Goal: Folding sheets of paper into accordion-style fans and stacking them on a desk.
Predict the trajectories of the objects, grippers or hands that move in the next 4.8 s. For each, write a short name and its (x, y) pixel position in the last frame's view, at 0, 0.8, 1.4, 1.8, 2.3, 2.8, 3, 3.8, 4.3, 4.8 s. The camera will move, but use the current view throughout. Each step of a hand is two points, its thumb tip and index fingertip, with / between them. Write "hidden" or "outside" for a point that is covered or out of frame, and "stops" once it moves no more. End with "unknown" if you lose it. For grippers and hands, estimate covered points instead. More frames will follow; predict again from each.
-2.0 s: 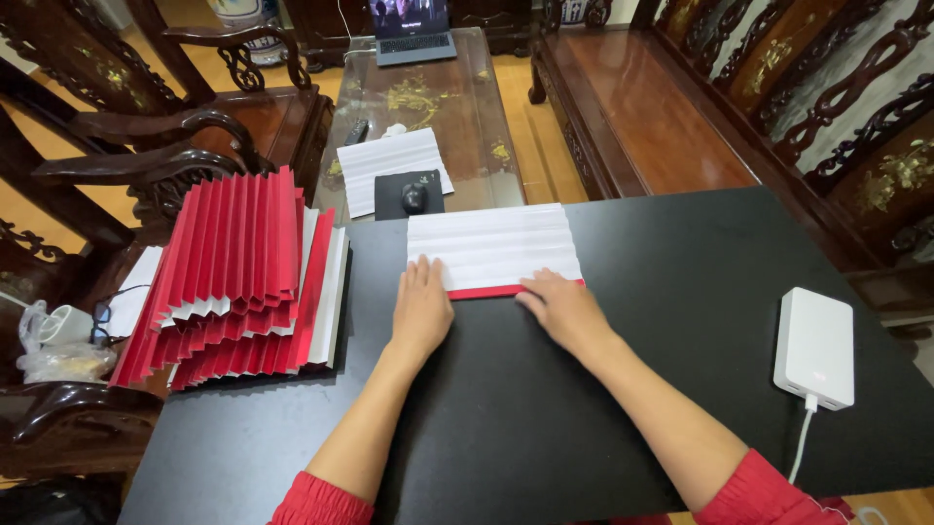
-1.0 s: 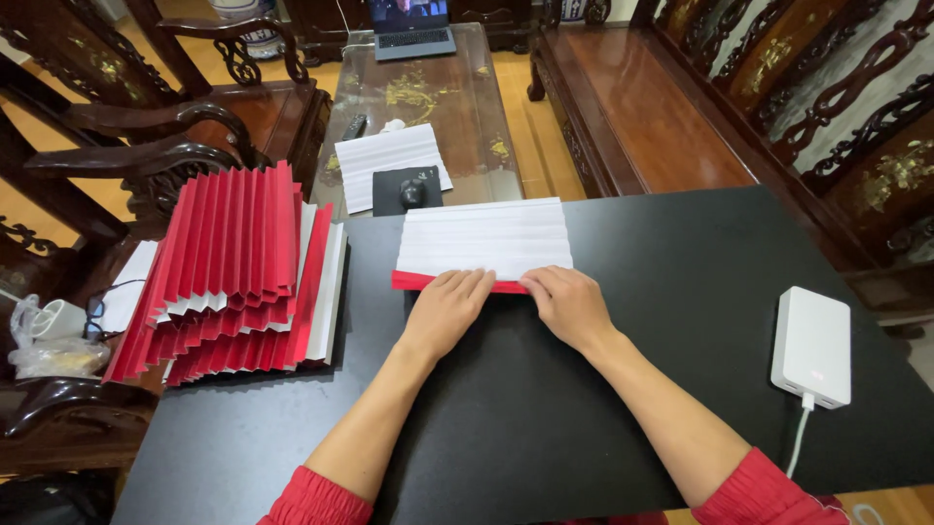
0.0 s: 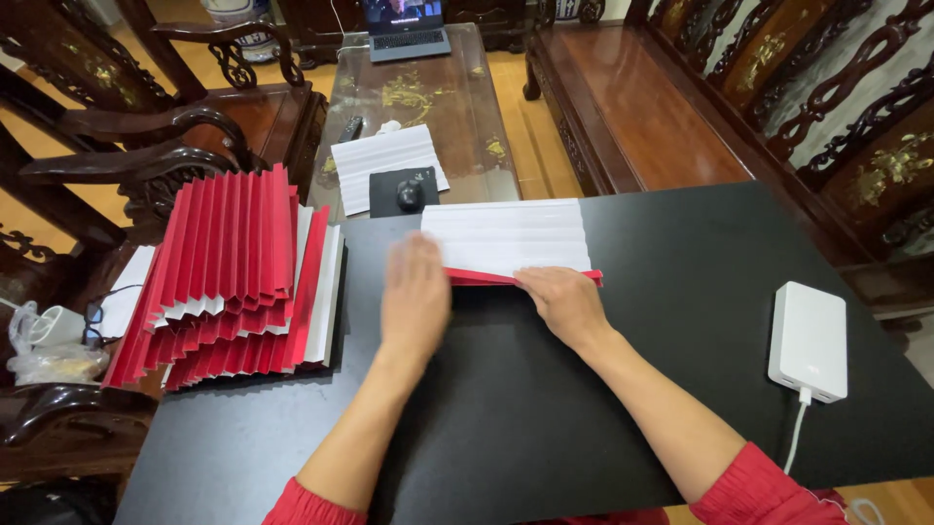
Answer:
red and white pleated paper sheet: (506, 242) (479, 247) (471, 239) (455, 157) (499, 251) (496, 248) stops
left hand: (439, 270)/(434, 247) (465, 301)/(473, 279) (484, 280)/(472, 277) (456, 269)/(478, 240) (496, 305)/(509, 296) (454, 314)/(456, 300) (453, 315)/(449, 303) (443, 290)/(451, 278) (425, 289)/(435, 266) (483, 281)/(475, 252)
right hand: (526, 282)/(516, 278) (513, 289)/(499, 278) (500, 294)/(486, 278) (475, 329)/(468, 323) (512, 308)/(499, 282) (540, 305)/(540, 296) (543, 301)/(541, 296) (545, 284)/(531, 284) (491, 332)/(490, 286) (497, 303)/(490, 278)

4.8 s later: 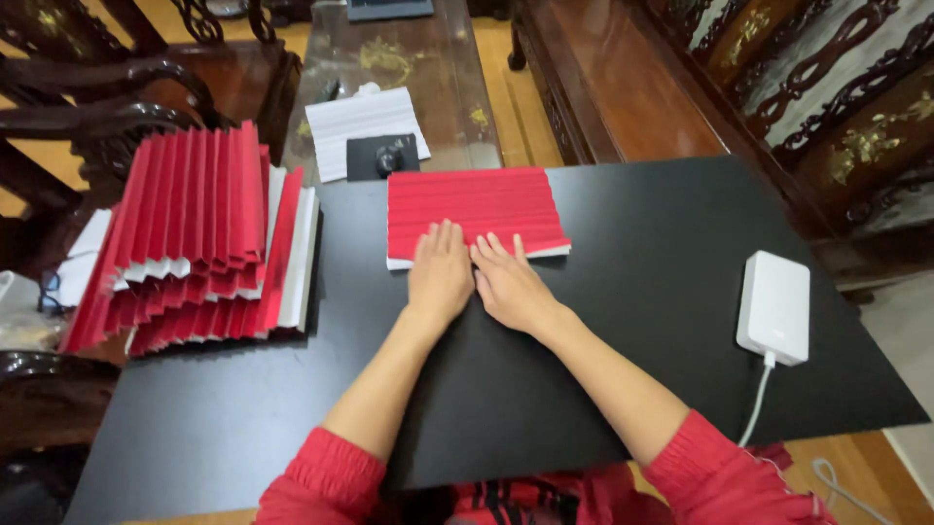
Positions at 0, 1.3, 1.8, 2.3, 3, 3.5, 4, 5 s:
red and white pleated paper sheet: (476, 216) (474, 223) (478, 217) (475, 207) (454, 193) (442, 191) (468, 228) (466, 222)
left hand: (463, 253)/(455, 225) (470, 273)/(467, 258) (465, 263)/(463, 259) (445, 242)/(453, 238) (443, 222)/(449, 232) (458, 239)/(472, 213) (476, 272)/(478, 263) (423, 259)/(417, 262)
right hand: (477, 275)/(470, 250) (495, 267)/(489, 254) (500, 259)/(494, 251) (511, 246)/(496, 238) (486, 260)/(467, 235) (497, 253)/(469, 231) (492, 272)/(490, 262) (523, 245)/(532, 252)

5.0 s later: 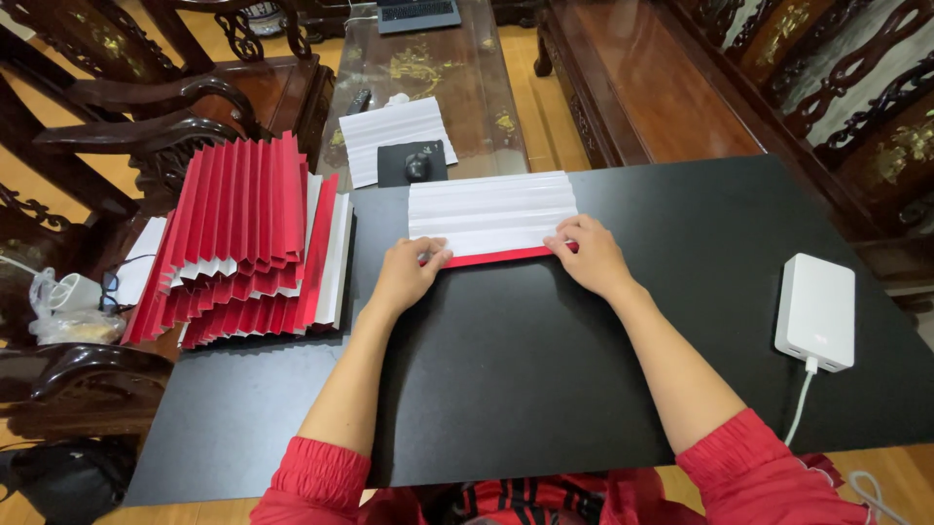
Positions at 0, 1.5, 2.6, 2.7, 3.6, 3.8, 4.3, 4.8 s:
red and white pleated paper sheet: (492, 219) (493, 217) (500, 216) (508, 215) (504, 216) (507, 215) (521, 210) (480, 211)
left hand: (450, 254)/(444, 257) (410, 245)/(396, 224) (490, 259)/(479, 235) (482, 256)/(485, 247) (495, 257)/(503, 247) (485, 252)/(488, 249) (483, 234)/(472, 216) (460, 244)/(467, 234)
right hand: (548, 242)/(558, 249) (500, 274)/(491, 251) (511, 261)/(505, 246) (522, 253)/(520, 241) (515, 257)/(506, 245) (518, 253)/(511, 249) (522, 251)/(516, 247) (579, 234)/(565, 226)

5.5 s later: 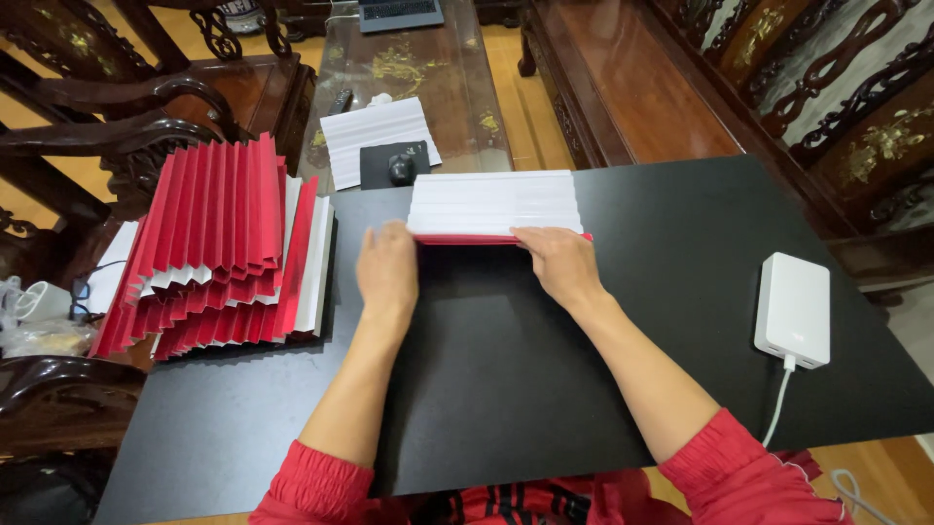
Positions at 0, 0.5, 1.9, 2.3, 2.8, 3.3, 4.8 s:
red and white pleated paper sheet: (495, 209) (460, 198) (482, 216) stops
left hand: (398, 238)/(399, 232) (464, 235)/(467, 238) (447, 279)/(447, 268) (441, 267)/(440, 268) (442, 261)/(442, 253) (454, 267)/(465, 253) (477, 286)/(475, 252)
right hand: (529, 241)/(512, 237) (480, 262)/(469, 240) (530, 269)/(530, 261) (540, 260)/(544, 265) (535, 250)/(533, 242) (476, 291)/(472, 255) (486, 290)/(498, 256)

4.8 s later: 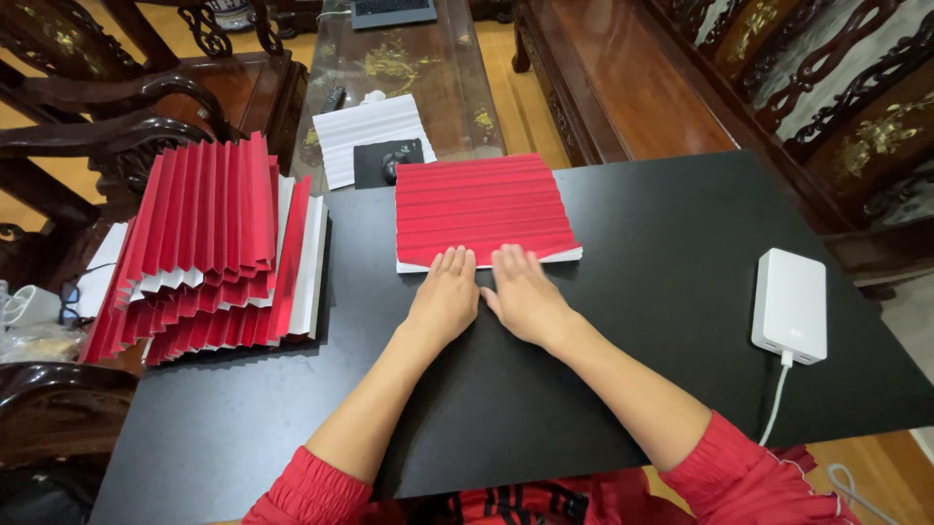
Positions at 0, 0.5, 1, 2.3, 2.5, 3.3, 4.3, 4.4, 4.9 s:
red and white pleated paper sheet: (483, 211) (481, 212) (482, 210) (496, 202) (499, 202) (463, 207) (474, 207) (456, 173) (472, 229)
left hand: (474, 286)/(471, 252) (470, 267)/(469, 258) (467, 268)/(473, 265) (380, 237)/(382, 215) (458, 244)/(456, 213) (463, 257)/(468, 239) (478, 236)/(477, 257) (457, 230)/(456, 236) (482, 261)/(496, 243)
right hand: (482, 291)/(495, 255) (506, 247)/(529, 268) (490, 272)/(491, 254) (517, 245)/(508, 240) (512, 250)/(504, 246) (505, 249)/(499, 223) (489, 262)/(474, 247) (475, 272)/(466, 249) (489, 266)/(483, 241)

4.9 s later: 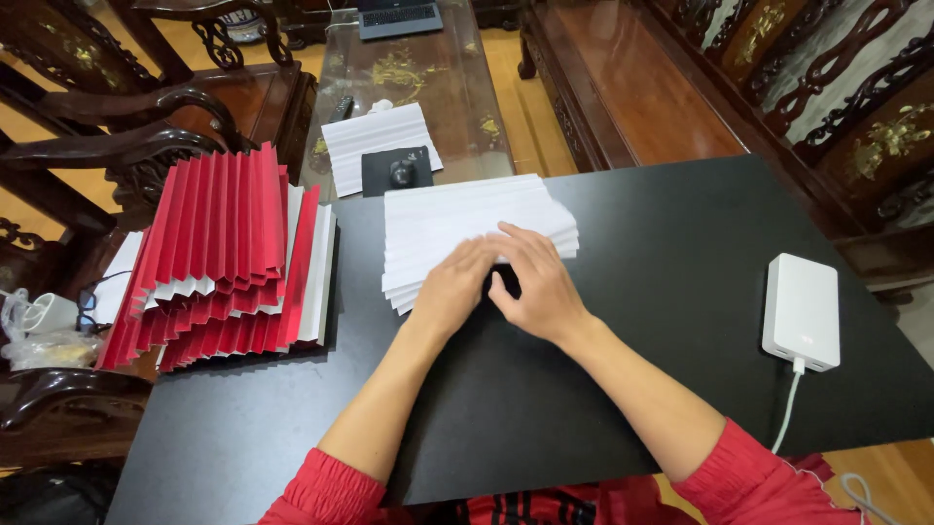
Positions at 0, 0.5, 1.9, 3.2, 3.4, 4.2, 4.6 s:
red and white pleated paper sheet: (474, 233) (486, 234) (499, 224) stops
left hand: (486, 265)/(500, 247) (489, 278)/(487, 274) (441, 271)/(456, 269) (381, 241)/(372, 215) (459, 263)/(467, 227) (491, 268)/(489, 243) (485, 270)/(492, 257)
right hand: (492, 270)/(485, 245) (509, 278)/(509, 267) (531, 275)/(509, 264) (484, 296)/(490, 259) (485, 294)/(491, 260) (544, 279)/(601, 245) (503, 274)/(501, 254)

